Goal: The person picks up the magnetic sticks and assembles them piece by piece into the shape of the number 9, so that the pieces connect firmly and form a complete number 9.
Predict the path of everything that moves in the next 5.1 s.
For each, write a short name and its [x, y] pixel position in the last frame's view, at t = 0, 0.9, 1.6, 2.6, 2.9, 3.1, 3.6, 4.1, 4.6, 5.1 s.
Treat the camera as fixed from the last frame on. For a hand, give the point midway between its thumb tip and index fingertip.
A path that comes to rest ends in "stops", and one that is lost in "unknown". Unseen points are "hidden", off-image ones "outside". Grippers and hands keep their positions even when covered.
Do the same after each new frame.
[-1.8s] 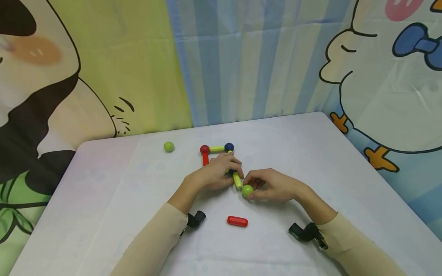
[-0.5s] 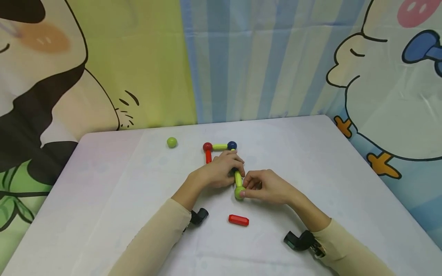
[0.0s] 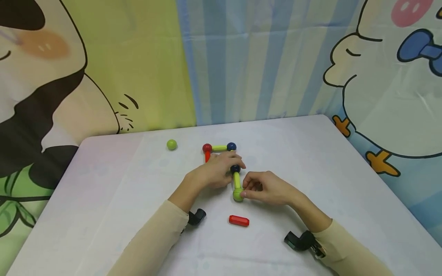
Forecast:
red magnetic stick: [239, 221] [239, 221] [239, 221] [239, 221] [239, 221] [239, 221] [239, 221] [239, 220] [231, 211] [222, 200]
left hand: [235, 173] [200, 155] [182, 152] [199, 183] [210, 195] [218, 203] [234, 223] [239, 226] [231, 214] [222, 202]

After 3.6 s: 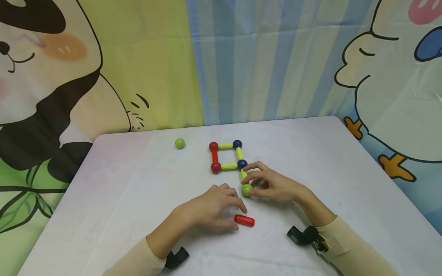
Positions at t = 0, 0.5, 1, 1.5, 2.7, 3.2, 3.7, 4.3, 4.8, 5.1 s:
red magnetic stick: [244, 221] [244, 220] [237, 210] [228, 199] [232, 192] stops
green magnetic ball: [180, 143] [180, 143] [180, 143] [180, 143] [180, 143] [180, 143] [180, 143] [180, 144] [180, 149] [189, 157]
left hand: [239, 222] [244, 225] [237, 213] [228, 201] [232, 193] [208, 170] [187, 143] [183, 140] [184, 149] [192, 157]
right hand: [244, 191] [245, 190] [245, 190] [245, 190] [241, 193] [232, 196] stops

